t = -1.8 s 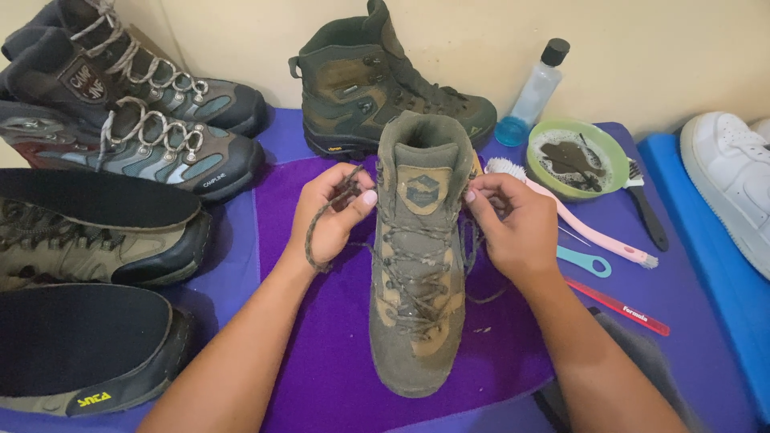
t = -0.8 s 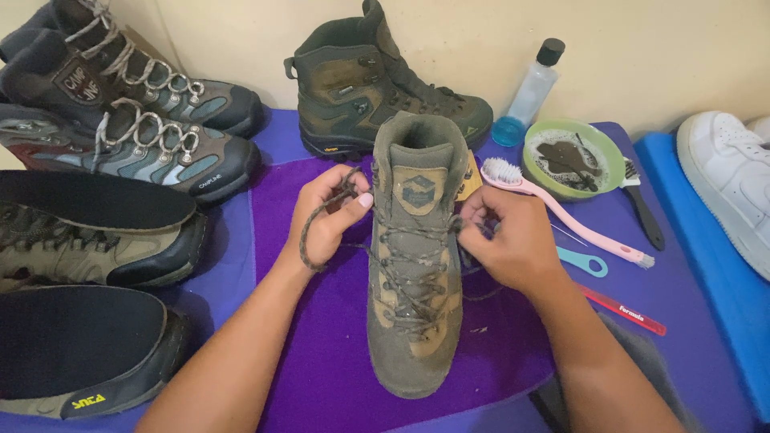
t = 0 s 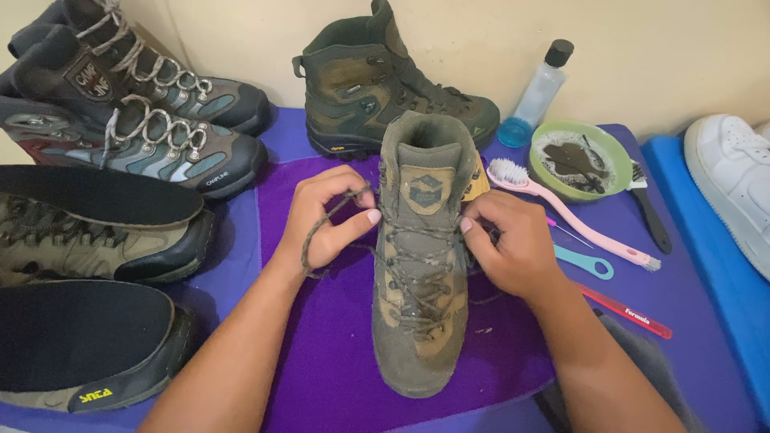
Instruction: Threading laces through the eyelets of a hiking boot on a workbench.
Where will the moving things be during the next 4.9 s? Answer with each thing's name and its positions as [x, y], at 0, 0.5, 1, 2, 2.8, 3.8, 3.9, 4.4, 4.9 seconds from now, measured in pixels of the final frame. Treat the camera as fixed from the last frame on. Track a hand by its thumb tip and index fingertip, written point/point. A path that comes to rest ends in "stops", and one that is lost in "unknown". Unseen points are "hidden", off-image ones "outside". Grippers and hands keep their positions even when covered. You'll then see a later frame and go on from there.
brown speckled bootlace: [420, 262] [420, 262] [421, 262] [420, 261] [413, 263] [414, 263] [414, 262] [419, 262] [404, 266]
left hand: [380, 215]/[372, 207] [382, 219]/[376, 214] [345, 193]/[347, 194] [346, 201]/[361, 202] [392, 222]/[399, 223] [381, 220]/[396, 211] [383, 220]/[397, 213] [384, 218]/[400, 209] [386, 223]/[402, 211]
right hand: [464, 216]/[469, 232] [463, 216]/[468, 232] [465, 216]/[470, 233] [467, 217]/[471, 210] [430, 233]/[425, 223] [443, 240]/[441, 241] [434, 245]/[442, 241] [462, 229]/[454, 245] [413, 226]/[415, 221]

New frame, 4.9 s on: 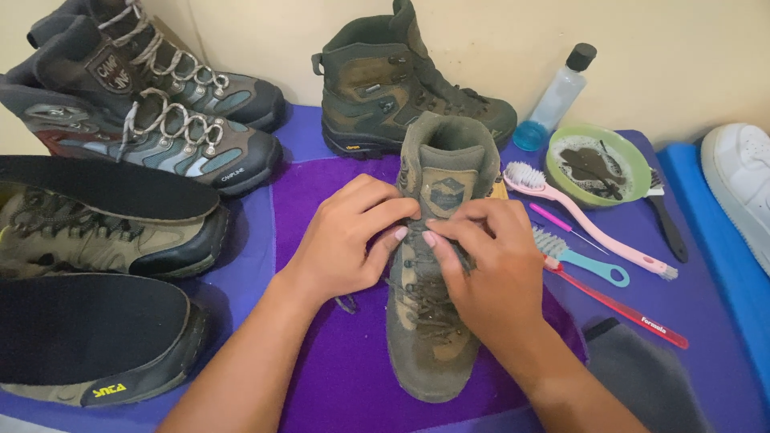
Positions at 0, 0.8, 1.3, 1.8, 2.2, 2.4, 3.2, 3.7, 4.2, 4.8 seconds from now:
brown speckled bootlace: [422, 269] [422, 271] [422, 266] [435, 267] [438, 265] [429, 283] [439, 268] stops
left hand: [404, 225]/[421, 213] [400, 221]/[419, 215] [355, 185]/[366, 182] [418, 233]/[421, 224] [414, 223]/[422, 229] [399, 217]/[407, 224] [394, 218]/[397, 217] [395, 219]/[397, 215] [373, 215]/[390, 210] [353, 214]/[360, 192]
right hand: [432, 229]/[434, 223] [419, 236]/[431, 219] [426, 232]/[439, 229] [465, 226]/[468, 241] [498, 217]/[482, 234] [420, 244]/[432, 205] [466, 225]/[465, 230] [454, 238]/[456, 246] [468, 219]/[470, 227] [451, 226]/[463, 236]

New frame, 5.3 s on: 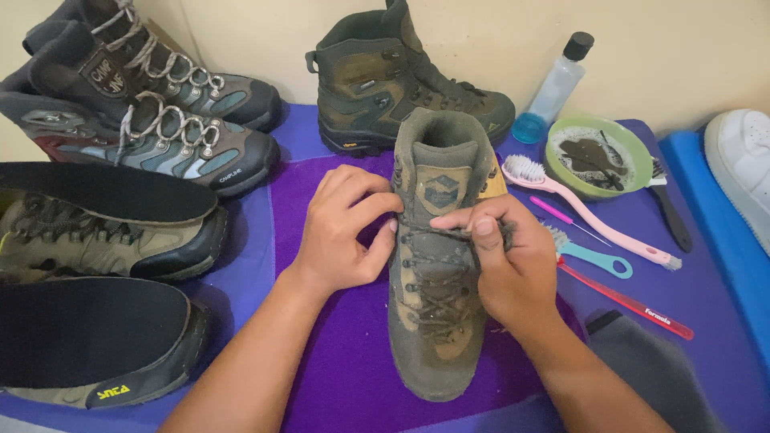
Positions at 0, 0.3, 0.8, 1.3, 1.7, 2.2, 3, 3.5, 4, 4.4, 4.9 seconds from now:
brown speckled bootlace: [438, 262] [440, 262] [434, 262] [440, 264] [433, 267] [438, 260] [441, 258] [433, 284] [429, 266] [434, 263] [424, 268]
left hand: [393, 221]/[399, 212] [394, 218]/[401, 209] [394, 218]/[399, 209] [392, 216]/[394, 208] [390, 219]/[379, 215] [352, 174]/[347, 184] [395, 209]/[407, 208] [387, 206]/[407, 207] [386, 204]/[405, 206] [384, 203]/[407, 205] [379, 200]/[405, 203]
right hand: [482, 207]/[468, 233] [531, 191]/[500, 219] [443, 225]/[453, 232] [519, 204]/[492, 228] [425, 242]/[448, 226] [473, 231]/[460, 238] [520, 190]/[501, 210] [415, 267]/[434, 213] [434, 233]/[430, 232] [452, 226]/[449, 224] [416, 241]/[423, 243]

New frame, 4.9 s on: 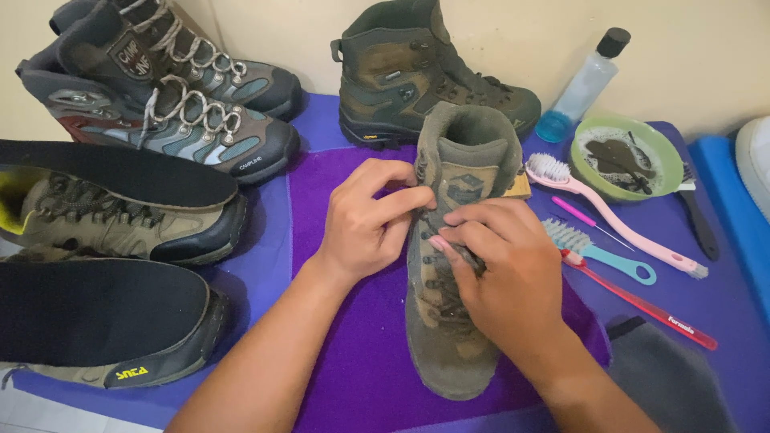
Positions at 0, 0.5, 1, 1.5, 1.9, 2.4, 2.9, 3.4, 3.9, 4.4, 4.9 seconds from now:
brown speckled bootlace: [445, 265] [469, 253] [472, 253] [478, 255] [471, 259] [477, 261] [472, 258] [470, 270] [471, 260] [472, 258] [466, 257]
left hand: [401, 194]/[429, 198] [399, 197]/[420, 202] [424, 210]/[419, 210] [417, 198]/[407, 207] [417, 201]/[396, 223] [476, 239]/[470, 228] [464, 223]/[458, 237] [483, 247]/[457, 236] [457, 245]/[441, 254] [466, 243]/[450, 261] [426, 208]/[425, 239]
right hand: [438, 237]/[445, 240] [521, 213]/[533, 220] [536, 194]/[538, 194] [543, 205]/[512, 207] [506, 215]/[505, 205] [507, 210]/[503, 201] stops

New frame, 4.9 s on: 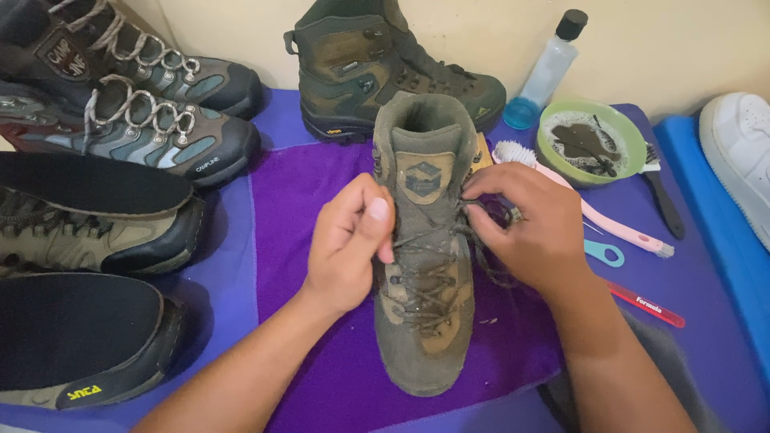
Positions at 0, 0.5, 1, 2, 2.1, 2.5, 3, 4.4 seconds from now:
left hand: [383, 203]/[386, 235] [435, 226]/[430, 226] [387, 209]/[397, 235] [430, 218]/[418, 222] [430, 217]/[416, 223] [433, 239]/[384, 260] [424, 222]/[375, 256] [397, 238]/[401, 252]

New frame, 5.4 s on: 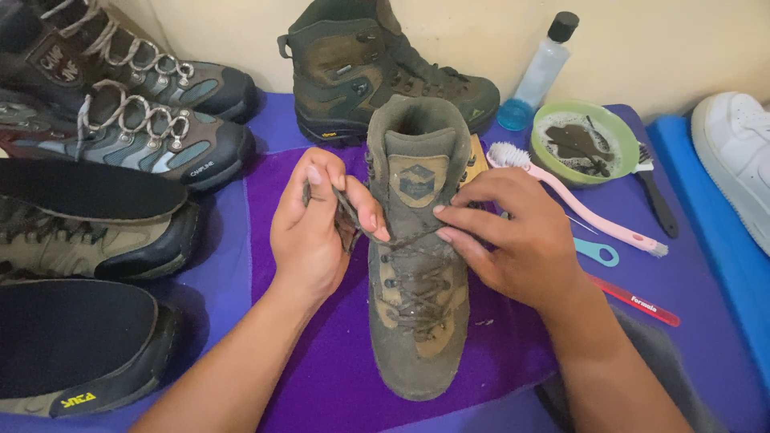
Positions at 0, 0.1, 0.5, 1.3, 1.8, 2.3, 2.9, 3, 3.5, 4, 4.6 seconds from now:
grey and tan hiking boot: [417, 249] [418, 246] [420, 252] [422, 249] [420, 250] [421, 249] [426, 255] stops
brown speckled bootlace: [407, 247] [409, 247] [420, 254] [416, 265] [403, 276] [418, 255] [409, 270] [414, 265] [423, 258] stops
left hand: [319, 164]/[342, 185] [324, 166]/[346, 187] [444, 262]/[435, 201] [412, 237]/[424, 235] [417, 298]/[435, 224] [413, 250]/[426, 244] [430, 283]/[446, 234] [434, 277]/[448, 237] [443, 251]/[437, 254] [445, 253]/[434, 256] [431, 244]/[423, 256]
right hand: [441, 228]/[440, 215] [447, 223]/[440, 219] [448, 229]/[446, 229] [441, 242]/[440, 223] [431, 283]/[428, 278] [445, 242]/[441, 219] [437, 276]/[434, 271] [448, 269]/[445, 261] [482, 223]/[492, 206] [474, 227]/[477, 224] [470, 217]/[475, 219]

